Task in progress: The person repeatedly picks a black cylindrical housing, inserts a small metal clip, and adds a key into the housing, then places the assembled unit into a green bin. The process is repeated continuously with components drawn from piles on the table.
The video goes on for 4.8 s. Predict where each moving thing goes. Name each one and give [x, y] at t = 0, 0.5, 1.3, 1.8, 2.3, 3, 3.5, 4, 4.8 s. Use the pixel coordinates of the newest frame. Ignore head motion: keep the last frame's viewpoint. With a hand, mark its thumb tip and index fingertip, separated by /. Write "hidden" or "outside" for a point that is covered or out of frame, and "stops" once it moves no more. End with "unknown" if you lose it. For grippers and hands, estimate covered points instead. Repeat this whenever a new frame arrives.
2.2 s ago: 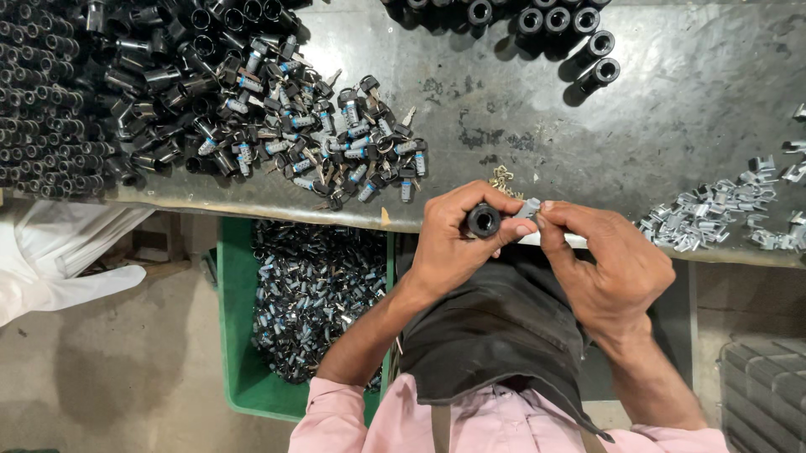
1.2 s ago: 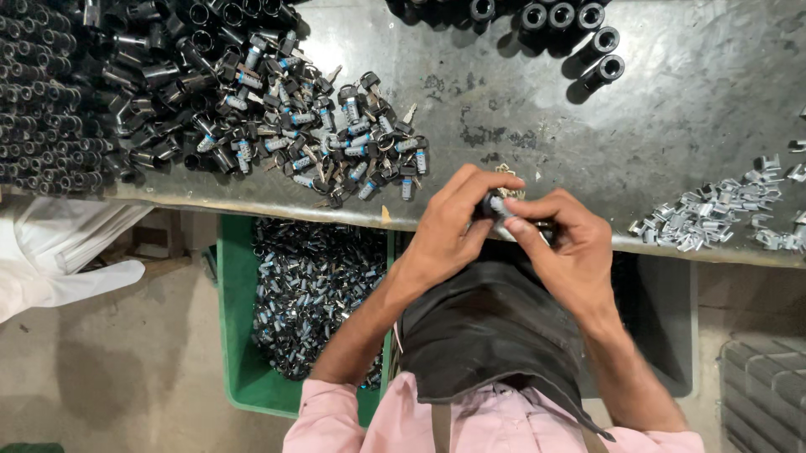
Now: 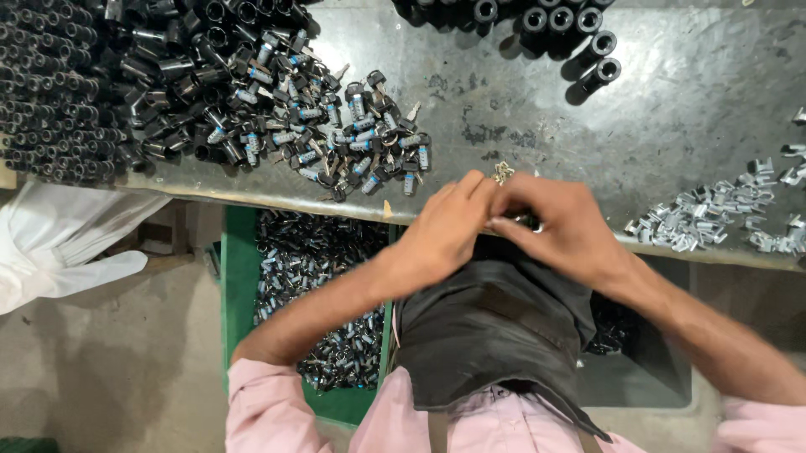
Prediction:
grey lock core with key: hidden hidden hidden [364, 128] [426, 171] [473, 201] [541, 196] [550, 162] [519, 207]
black cylindrical housing: [484, 14] [484, 14] [484, 14] [484, 14] [484, 14] [484, 14] [484, 14] [510, 126] hidden
small brass clip: hidden hidden [463, 198] [464, 196] [465, 222] [483, 194] hidden hidden hidden
left hand: [480, 221]/[494, 197] [480, 214]/[499, 197] [406, 150]/[399, 133] [360, 126]/[374, 115] [425, 181]/[427, 168] [459, 205]/[470, 196] [502, 151]/[501, 161] [525, 136]/[509, 114] [481, 197]/[495, 173]
right hand: [501, 225]/[507, 211] [509, 229]/[514, 212] [622, 281]/[617, 261] [466, 241]/[468, 204] [469, 236]/[474, 222] [489, 202]/[498, 196] [550, 197]/[536, 187] [560, 176]/[543, 148] [502, 210]/[513, 192]

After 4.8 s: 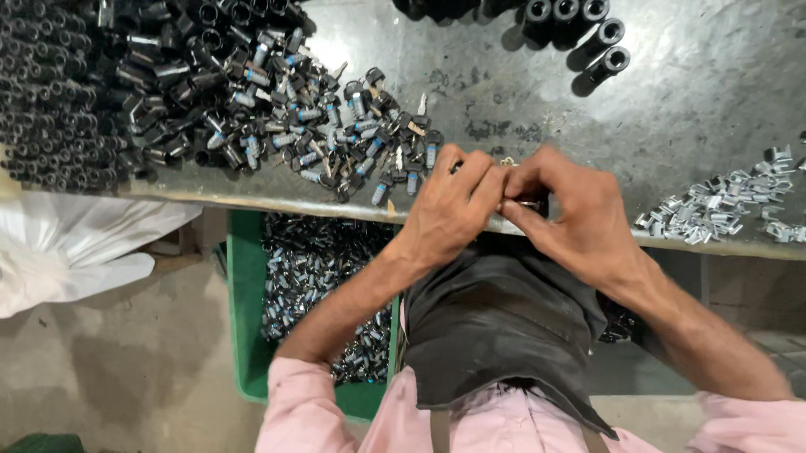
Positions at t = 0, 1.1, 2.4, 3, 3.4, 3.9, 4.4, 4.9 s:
grey lock core with key: hidden [432, 173] [548, 189] [536, 161] [516, 194] [528, 208] hidden hidden
black cylindrical housing: outside outside outside [488, 139] [486, 191] hidden hidden hidden
left hand: [485, 194]/[500, 169] [432, 175]/[436, 157] [431, 18]/[426, 2] [496, 151]/[487, 101] [507, 204]/[505, 168] [489, 198]/[502, 174] [515, 290]/[502, 277] [387, 190]/[375, 176]
right hand: [507, 208]/[518, 189] [480, 240]/[476, 226] [554, 181]/[539, 179] [541, 173]/[526, 147] [532, 207]/[529, 188] [503, 209]/[515, 194] [638, 282]/[637, 241] [506, 246]/[503, 208]

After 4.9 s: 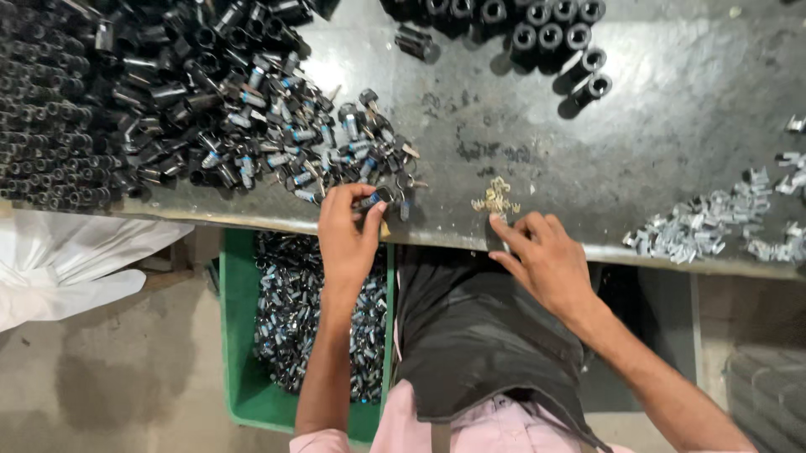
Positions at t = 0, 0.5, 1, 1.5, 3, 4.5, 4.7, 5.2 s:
black cylindrical housing: [413, 43] [413, 43] [413, 43] [413, 43] [480, 164] hidden hidden [480, 255]
grey lock core with key: [370, 201] [426, 200] [484, 191] [492, 157] [503, 179] [493, 229] hidden hidden
small brass clip: [494, 214] [531, 217] [497, 191] hidden hidden hidden hidden hidden
left hand: [379, 205]/[368, 192] [419, 196]/[437, 169] [475, 196]/[480, 181] [483, 170]/[490, 154] [475, 173]/[489, 148] [463, 226]/[467, 209] [453, 235]/[467, 217] [467, 259]/[483, 225]
right hand: [497, 258]/[493, 221] [539, 217]/[533, 207] [497, 190]/[517, 185] [515, 164]/[532, 152] [495, 190]/[495, 169] [481, 229]/[488, 230] [480, 248]/[486, 237] [496, 234]/[476, 227]

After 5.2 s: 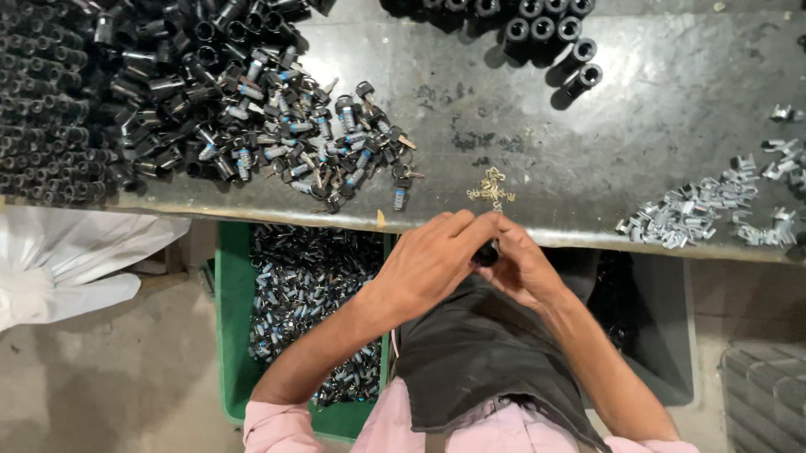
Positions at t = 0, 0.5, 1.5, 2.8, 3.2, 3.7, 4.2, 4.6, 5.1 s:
grey lock core with key: [399, 198] [399, 200] [498, 211] [522, 186] [514, 191] [529, 222] hidden hidden hidden
black cylindrical housing: [516, 33] [516, 33] [516, 33] [511, 182] [504, 183] hidden hidden hidden hidden
grey lock core with key: hidden hidden hidden hidden hidden hidden hidden [348, 112] [482, 189]
small brass clip: hidden hidden hidden hidden hidden hidden hidden [516, 230] [500, 194]
left hand: [472, 257]/[489, 223] [409, 209]/[388, 195] [484, 216]/[493, 208] [496, 188]/[524, 163] [496, 186]/[513, 169] [492, 212]/[498, 197] [358, 117]/[334, 111] [349, 120]/[339, 107] [473, 197]/[473, 181]
right hand: [501, 234]/[480, 227] [607, 303]/[603, 272] [516, 213]/[522, 204] [527, 205]/[529, 184] [519, 203]/[520, 190] [518, 225]/[521, 208] [544, 268]/[536, 231] [518, 251]/[514, 229] [509, 196]/[522, 192]

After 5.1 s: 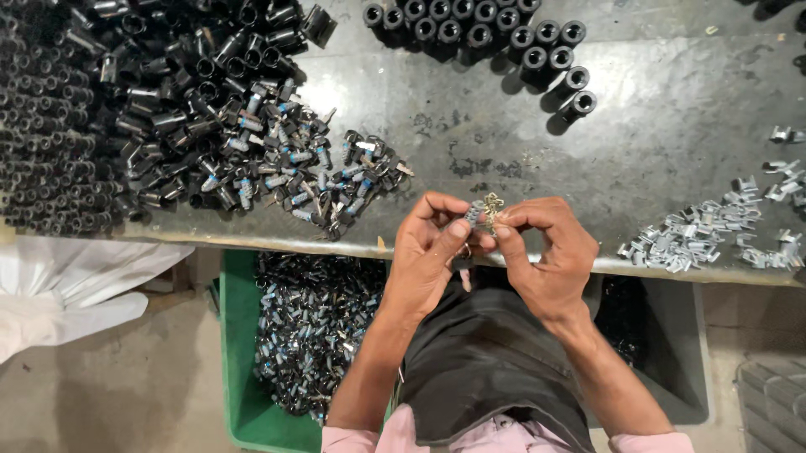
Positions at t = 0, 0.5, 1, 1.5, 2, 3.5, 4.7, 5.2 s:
grey lock core with key: [475, 216] [484, 213] [527, 220] [501, 200] [490, 219] [495, 247] [535, 185] [508, 223]
black cylindrical housing: [375, 18] [375, 18] [375, 18] [406, 113] hidden hidden [418, 218] [418, 218]
black cylindrical housing: [480, 38] [480, 38] [480, 38] [480, 38] [480, 38] [480, 38] [502, 70] [476, 229]
left hand: [466, 225]/[465, 209] [472, 226]/[477, 203] [452, 146]/[430, 121] [416, 124]/[405, 97] [462, 204]/[472, 179] [461, 241]/[462, 226] [500, 89]/[494, 70] [495, 226]/[504, 206]
right hand: [501, 223]/[514, 219] [496, 217]/[510, 212] [536, 218]/[516, 201] [510, 210]/[486, 188] [478, 218]/[486, 207] [477, 247]/[484, 237] [549, 194]/[547, 182] [524, 227]/[520, 218]

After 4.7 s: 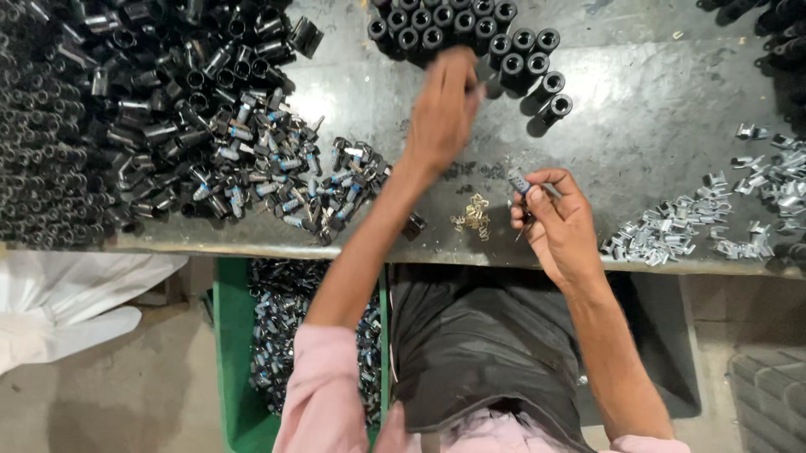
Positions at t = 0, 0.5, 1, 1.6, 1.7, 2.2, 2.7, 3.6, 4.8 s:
grey lock core with key: [519, 184] [494, 221] [471, 260] [422, 226] [428, 226] [451, 226] [459, 229] [489, 234] [494, 254]
black cylindrical housing: [480, 73] [459, 228] [435, 248] [391, 246] [393, 244] [413, 245] [422, 250] [435, 252] hidden
small brass clip: hidden hidden hidden hidden hidden [484, 222] [489, 226] [500, 234] hidden
left hand: [481, 91]/[473, 73] [481, 224]/[489, 205] [460, 242]/[471, 233] [423, 237]/[418, 224] [421, 230]/[421, 221] [439, 233]/[446, 219] [446, 236]/[455, 224] [478, 244]/[485, 227] [466, 241]/[479, 220]
right hand: [533, 191]/[531, 180] [511, 225]/[506, 216] [487, 240]/[491, 238] [488, 247]/[487, 215] [487, 253]/[487, 218] [489, 273]/[489, 229] [523, 257]/[521, 254] [503, 241]/[517, 237] [481, 256]/[487, 243]

